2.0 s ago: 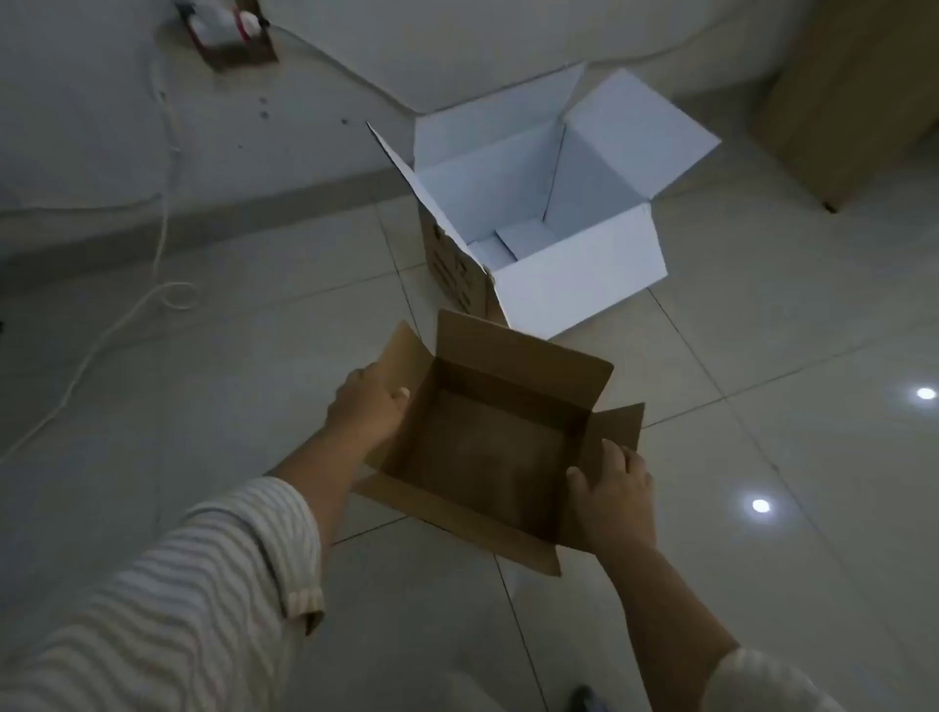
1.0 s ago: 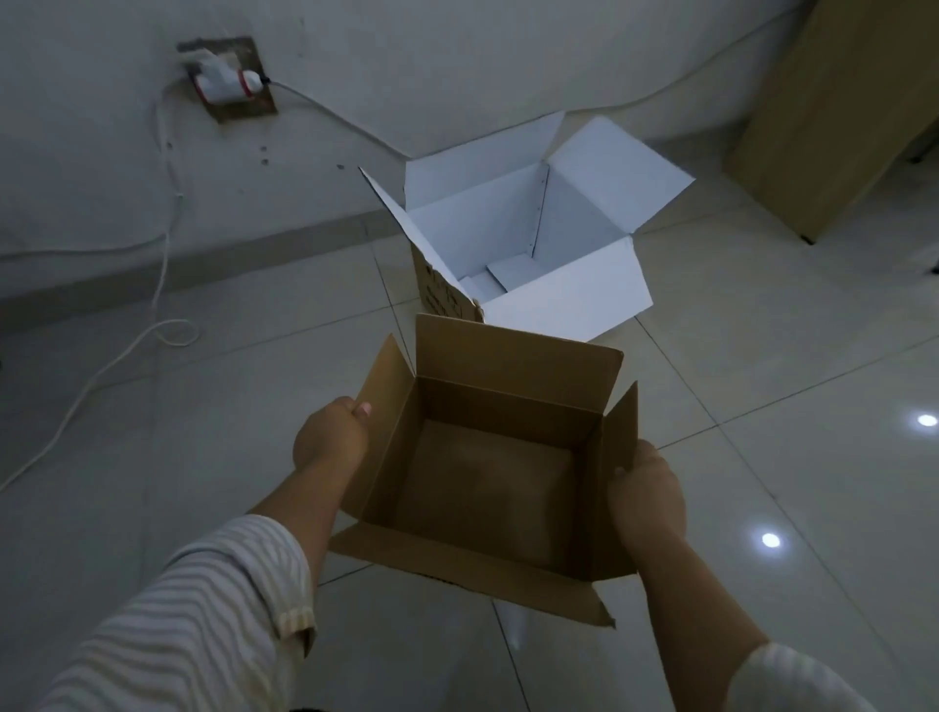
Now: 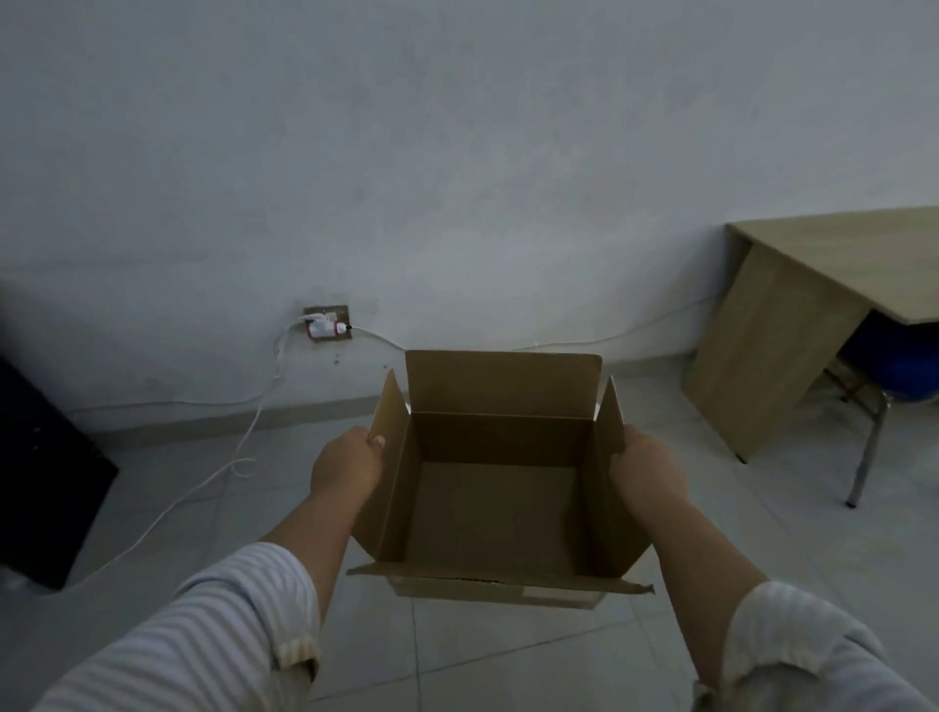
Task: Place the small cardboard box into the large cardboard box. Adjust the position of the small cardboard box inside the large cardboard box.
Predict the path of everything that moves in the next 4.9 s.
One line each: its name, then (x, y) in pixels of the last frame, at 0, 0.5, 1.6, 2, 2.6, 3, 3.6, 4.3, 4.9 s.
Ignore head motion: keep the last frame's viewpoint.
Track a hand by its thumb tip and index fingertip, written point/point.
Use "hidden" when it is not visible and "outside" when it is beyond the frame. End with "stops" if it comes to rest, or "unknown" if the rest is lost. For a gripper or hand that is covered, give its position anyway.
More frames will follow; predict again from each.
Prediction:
small brown cardboard box: (499, 484) (550, 430) (514, 394) (506, 406) (497, 439) (500, 446) (503, 444) (514, 433) (546, 417)
large white-lined cardboard box: (533, 445) (533, 445) (533, 445) (533, 445) (533, 445) (533, 445) (533, 443) (533, 434) (580, 421)
left hand: (376, 431)/(369, 441) (445, 421)/(438, 433) (455, 400)/(456, 412) (448, 408)/(448, 419) (447, 454)/(445, 459) (457, 463)/(452, 459) (509, 477)/(497, 489) (521, 462)/(505, 469) (552, 444)/(536, 449)
right hand: (624, 454)/(618, 445) (629, 390)/(622, 381) (552, 365)/(547, 361) (545, 377)/(541, 374) (537, 427)/(533, 419) (540, 442)/(535, 423) (522, 477)/(524, 476) (532, 461)/(538, 465) (563, 443)/(567, 444)

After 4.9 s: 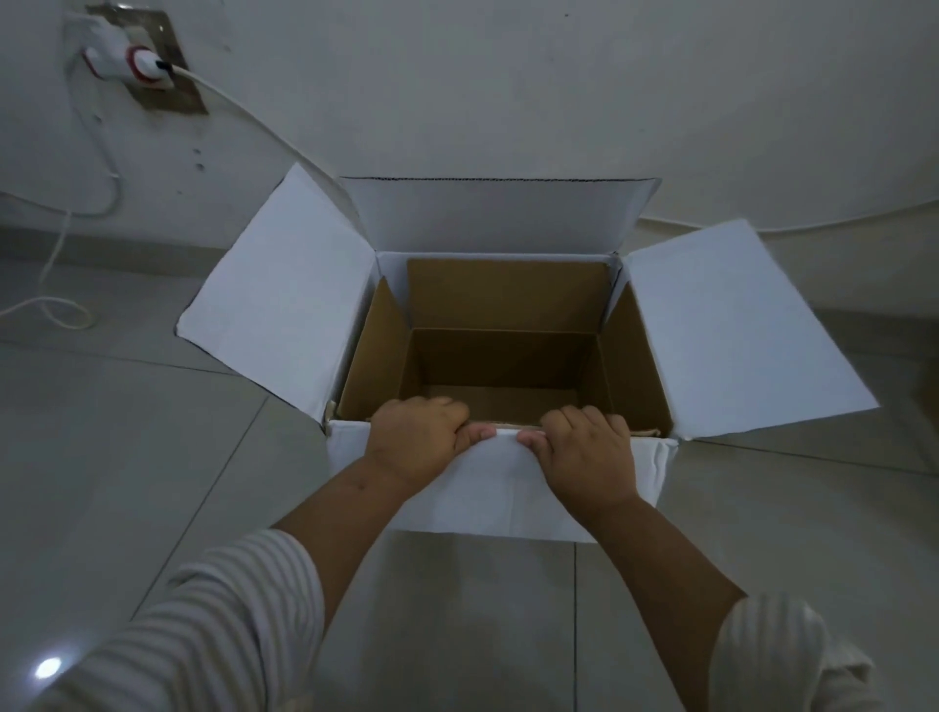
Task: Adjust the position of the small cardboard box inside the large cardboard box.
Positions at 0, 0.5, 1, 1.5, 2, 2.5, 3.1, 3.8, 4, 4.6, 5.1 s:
small brown cardboard box: (505, 352) (640, 349) (764, 339) (845, 316) (818, 314) (829, 311) (920, 306) outside outside outside outside
large white-lined cardboard box: (505, 370) (777, 408) outside outside outside outside outside outside outside outside outside
left hand: (489, 426)/(457, 427) (643, 421)/(593, 426) (761, 402)/(706, 410) (837, 381)/(787, 391) (817, 391)/(767, 388) (825, 384)/(778, 383) (901, 374)/(859, 368) (931, 377)/(909, 358) outside/(924, 366) outside/(934, 360) (924, 382)/(912, 356)
right hand: (526, 432)/(547, 439) (670, 429)/(679, 431) (794, 409)/(795, 416) (866, 386)/(861, 395) (843, 396)/(858, 397) (853, 393)/(865, 393) outside outside outside outside outside

